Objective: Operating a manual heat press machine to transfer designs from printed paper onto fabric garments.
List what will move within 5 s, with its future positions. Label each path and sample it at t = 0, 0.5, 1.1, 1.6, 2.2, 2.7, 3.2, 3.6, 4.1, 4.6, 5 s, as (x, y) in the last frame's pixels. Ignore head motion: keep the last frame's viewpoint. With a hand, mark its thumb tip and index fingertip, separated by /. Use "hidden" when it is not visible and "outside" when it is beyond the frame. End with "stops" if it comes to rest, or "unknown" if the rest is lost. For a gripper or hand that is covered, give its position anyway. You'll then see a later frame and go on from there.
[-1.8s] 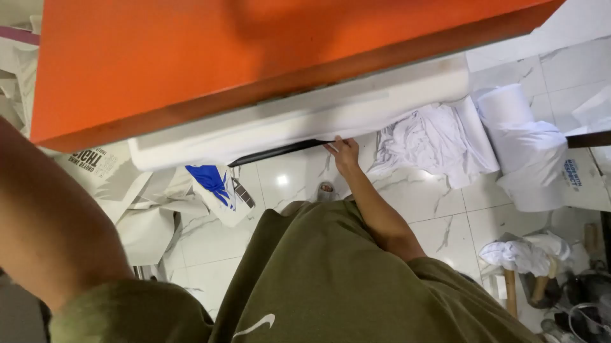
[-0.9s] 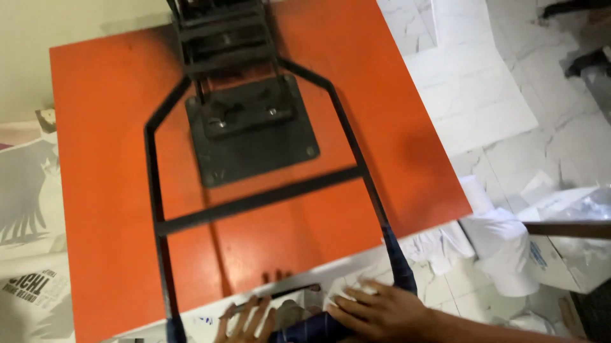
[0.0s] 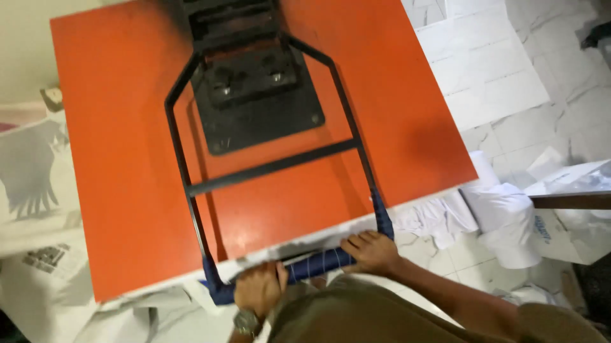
right hand: (341, 272)/(342, 243) (342, 274)/(345, 246) (342, 274)/(345, 249) (341, 272)/(344, 245) (342, 274)/(348, 251) stops

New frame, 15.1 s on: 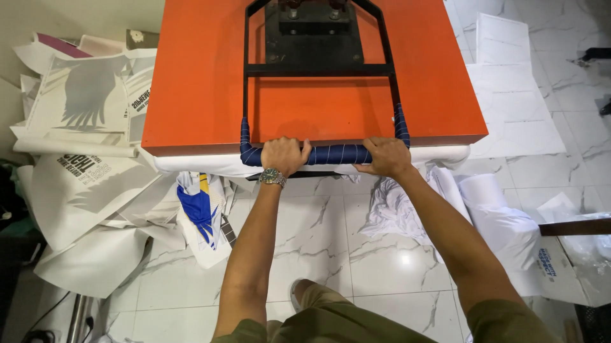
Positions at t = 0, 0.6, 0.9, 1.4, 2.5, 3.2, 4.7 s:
left hand: (309, 143)/(294, 155) (310, 142)/(294, 153) (310, 142)/(294, 153) (310, 143)/(294, 153) (309, 143)/(294, 153) (309, 143)/(294, 153) (322, 148)/(295, 156)

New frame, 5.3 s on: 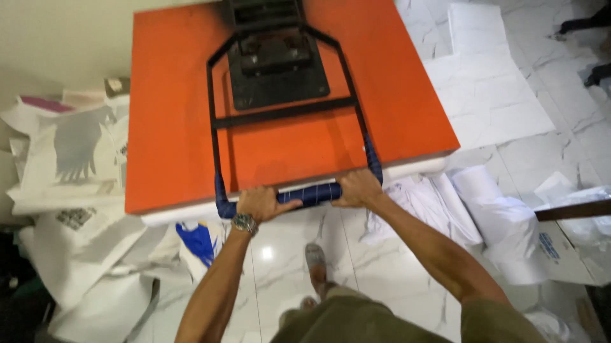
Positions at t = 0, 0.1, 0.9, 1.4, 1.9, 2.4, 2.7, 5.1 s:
heat press lever with blue wrapped grip: (305, 195) (308, 196) (302, 183) (308, 143) hidden hidden hidden hidden
white padded sliding press tray: (296, 188) (296, 188) (296, 188) (301, 188) (299, 198) (319, 215) (311, 237) (332, 233)
transfer paper sheet: hidden hidden hidden hidden (274, 203) (274, 203) (283, 234) hidden
left hand: (302, 202)/(273, 203) (304, 199)/(270, 201) (298, 227)/(287, 209) (298, 225)/(284, 202) (301, 271)/(287, 239) (165, 294)/(144, 291) (150, 329)/(141, 328) unknown
right hand: (331, 202)/(344, 184) (335, 201)/(346, 177) (345, 190)/(355, 166) (336, 203)/(332, 193) (308, 257)/(301, 238) (316, 338)/(316, 321) outside outside

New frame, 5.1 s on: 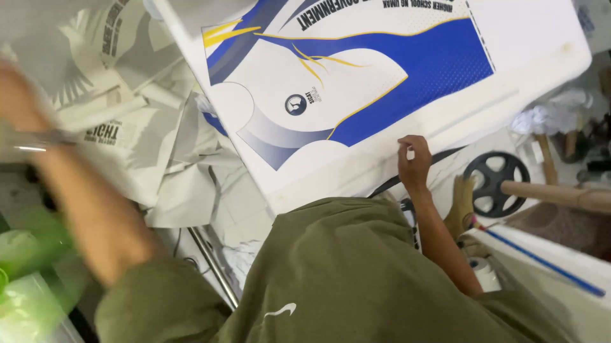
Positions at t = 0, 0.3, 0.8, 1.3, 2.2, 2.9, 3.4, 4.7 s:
blue and white printed jersey fabric: (348, 76) (347, 77) (347, 77) (337, 59) (245, 89) (203, 98) (191, 125) (152, 125)
right hand: (405, 145)/(399, 143) (387, 129)/(383, 117) (417, 121)/(412, 108) (448, 96)/(441, 94) (151, 51)/(151, 48) (145, 46)/(144, 38) (149, 55)/(154, 51) (149, 72)/(150, 65)

